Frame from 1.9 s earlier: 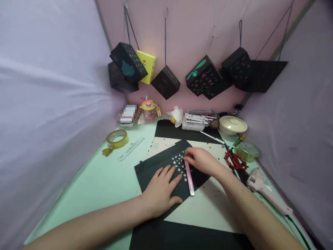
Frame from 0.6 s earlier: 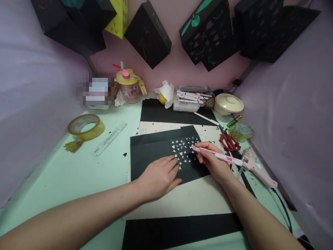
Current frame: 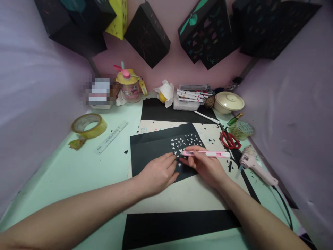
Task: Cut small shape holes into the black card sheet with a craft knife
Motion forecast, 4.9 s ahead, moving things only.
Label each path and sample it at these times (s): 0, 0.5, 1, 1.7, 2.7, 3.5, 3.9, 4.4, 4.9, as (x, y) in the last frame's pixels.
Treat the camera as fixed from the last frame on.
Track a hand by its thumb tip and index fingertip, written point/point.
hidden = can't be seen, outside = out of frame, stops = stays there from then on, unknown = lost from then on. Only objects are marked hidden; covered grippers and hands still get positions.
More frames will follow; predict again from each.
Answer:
black card sheet with cut-out shapes: (169, 153) (168, 154) (161, 159) (158, 162) (158, 162) (158, 162) (158, 162) (158, 161) (164, 153)
pink craft knife: (206, 153) (213, 155) (208, 157) (203, 162) (202, 164) (203, 162) (203, 165) (206, 158) (207, 159)
left hand: (179, 173)/(178, 163) (178, 175)/(179, 163) (179, 182)/(176, 161) (183, 185)/(177, 164) (183, 186)/(177, 163) (183, 186)/(178, 164) (183, 186)/(178, 164) (182, 186)/(177, 164) (174, 178)/(179, 160)
right hand: (196, 151)/(188, 150) (197, 148)/(190, 152) (189, 154)/(187, 153) (186, 159)/(185, 160) (185, 160)/(184, 161) (187, 161)/(183, 161) (187, 166)/(182, 163) (191, 156)/(192, 157) (192, 154)/(194, 159)

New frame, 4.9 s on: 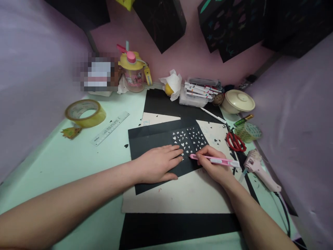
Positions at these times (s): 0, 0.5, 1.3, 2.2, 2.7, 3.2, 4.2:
black card sheet with cut-out shapes: (168, 151) (168, 150) (169, 150) (169, 150) (169, 150) (169, 150) (173, 183)
pink craft knife: (214, 160) (213, 161) (213, 168) (214, 169) (215, 170) (214, 169) (211, 171)
left hand: (178, 178)/(183, 158) (178, 178)/(184, 159) (178, 177)/(186, 160) (178, 177)/(186, 160) (178, 177)/(186, 160) (178, 176)/(186, 160) (184, 187)/(188, 169)
right hand: (198, 154)/(200, 160) (197, 155)/(198, 161) (197, 162)/(196, 163) (197, 163)/(196, 164) (198, 162)/(200, 166) (198, 162)/(199, 166) (195, 162)/(196, 166)

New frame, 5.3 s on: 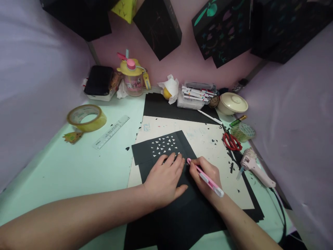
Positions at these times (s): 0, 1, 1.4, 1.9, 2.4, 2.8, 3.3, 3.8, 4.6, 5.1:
black card sheet with cut-out shapes: (174, 181) (176, 180) (168, 173) (167, 172) (167, 171) (167, 171) (168, 171) (167, 171) (177, 178) (175, 178)
pink craft knife: (205, 177) (209, 168) (209, 160) (209, 166) (211, 167) (210, 167) (211, 169) (210, 168) (209, 166) (205, 162)
left hand: (188, 185)/(185, 160) (189, 185)/(185, 160) (178, 175)/(185, 155) (178, 173)/(185, 156) (178, 173)/(185, 156) (178, 173)/(185, 156) (177, 173)/(185, 156) (178, 173)/(185, 156) (185, 182)/(183, 158) (183, 186)/(182, 158)
right hand: (191, 164)/(192, 169) (193, 160)/(195, 165) (193, 155)/(195, 159) (194, 159)/(194, 161) (195, 160)/(196, 163) (195, 160)/(194, 162) (195, 161)/(196, 164) (195, 161)/(194, 163) (193, 159)/(194, 161) (189, 157)/(191, 159)

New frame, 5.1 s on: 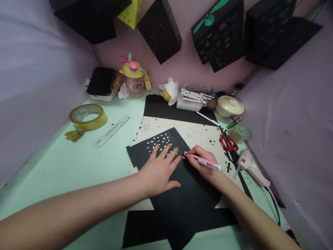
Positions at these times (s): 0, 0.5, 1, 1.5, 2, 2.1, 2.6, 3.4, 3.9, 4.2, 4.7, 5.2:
black card sheet with cut-out shapes: (173, 176) (183, 169) (188, 169) (187, 166) stops
pink craft knife: (202, 161) (196, 153) (198, 156) (195, 162) (196, 161) (196, 161) (197, 161) (195, 163) (196, 163) (195, 162) stops
left hand: (182, 184)/(181, 157) (182, 188)/(172, 163) (176, 163)/(177, 149) stops
right hand: (187, 156)/(189, 158) (182, 150)/(184, 153) (184, 150)/(185, 153) (183, 153)/(183, 155) (184, 152)/(184, 154) (184, 153)/(184, 154) (184, 152)/(184, 154) (183, 153)/(183, 155) (184, 154)/(185, 157) (184, 153)/(183, 155) (184, 153)/(185, 156) (184, 152)/(183, 153)

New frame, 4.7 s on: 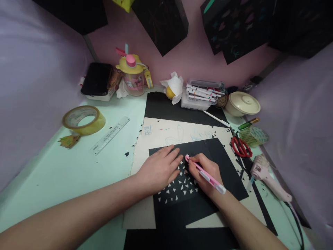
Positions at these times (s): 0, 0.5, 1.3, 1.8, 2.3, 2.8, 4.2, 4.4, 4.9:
black card sheet with cut-out shapes: (193, 176) (193, 177) (193, 177) (193, 176) (193, 176) (192, 178) (186, 182) (184, 181) (175, 182)
pink craft knife: (205, 174) (205, 172) (205, 172) (205, 172) (206, 171) (209, 163) (212, 161) (220, 158) (217, 171)
left hand: (180, 170)/(182, 156) (180, 170)/(182, 156) (180, 170)/(182, 156) (180, 170)/(182, 156) (180, 170)/(182, 156) (179, 169)/(182, 156) (176, 159)/(184, 158) (180, 156)/(187, 151) (182, 154)/(187, 145)
right hand: (190, 162)/(191, 165) (190, 161)/(189, 162) (190, 161)/(189, 162) (190, 161)/(190, 163) (190, 160)/(191, 164) (192, 158)/(192, 160) (194, 158)/(195, 160) (202, 152)/(202, 157) (198, 160)/(198, 163)

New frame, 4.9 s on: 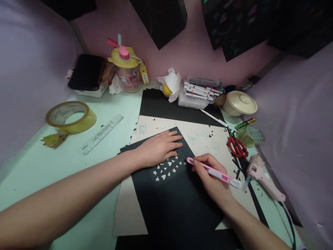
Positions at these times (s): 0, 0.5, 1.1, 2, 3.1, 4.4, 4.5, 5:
pink craft knife: (213, 172) (210, 170) (209, 172) (208, 180) (209, 178) (203, 184) (202, 186) (206, 177)
left hand: (178, 155)/(183, 145) (179, 154)/(183, 145) (178, 157)/(183, 146) (174, 159)/(184, 159) (172, 160)/(181, 159) (171, 161)/(181, 161) stops
right hand: (195, 161)/(194, 164) (193, 159)/(191, 162) (191, 161)/(190, 165) (191, 167)/(189, 168) (192, 168)/(193, 167) (190, 172)/(189, 172) (189, 171)/(188, 172) (190, 166)/(188, 167)

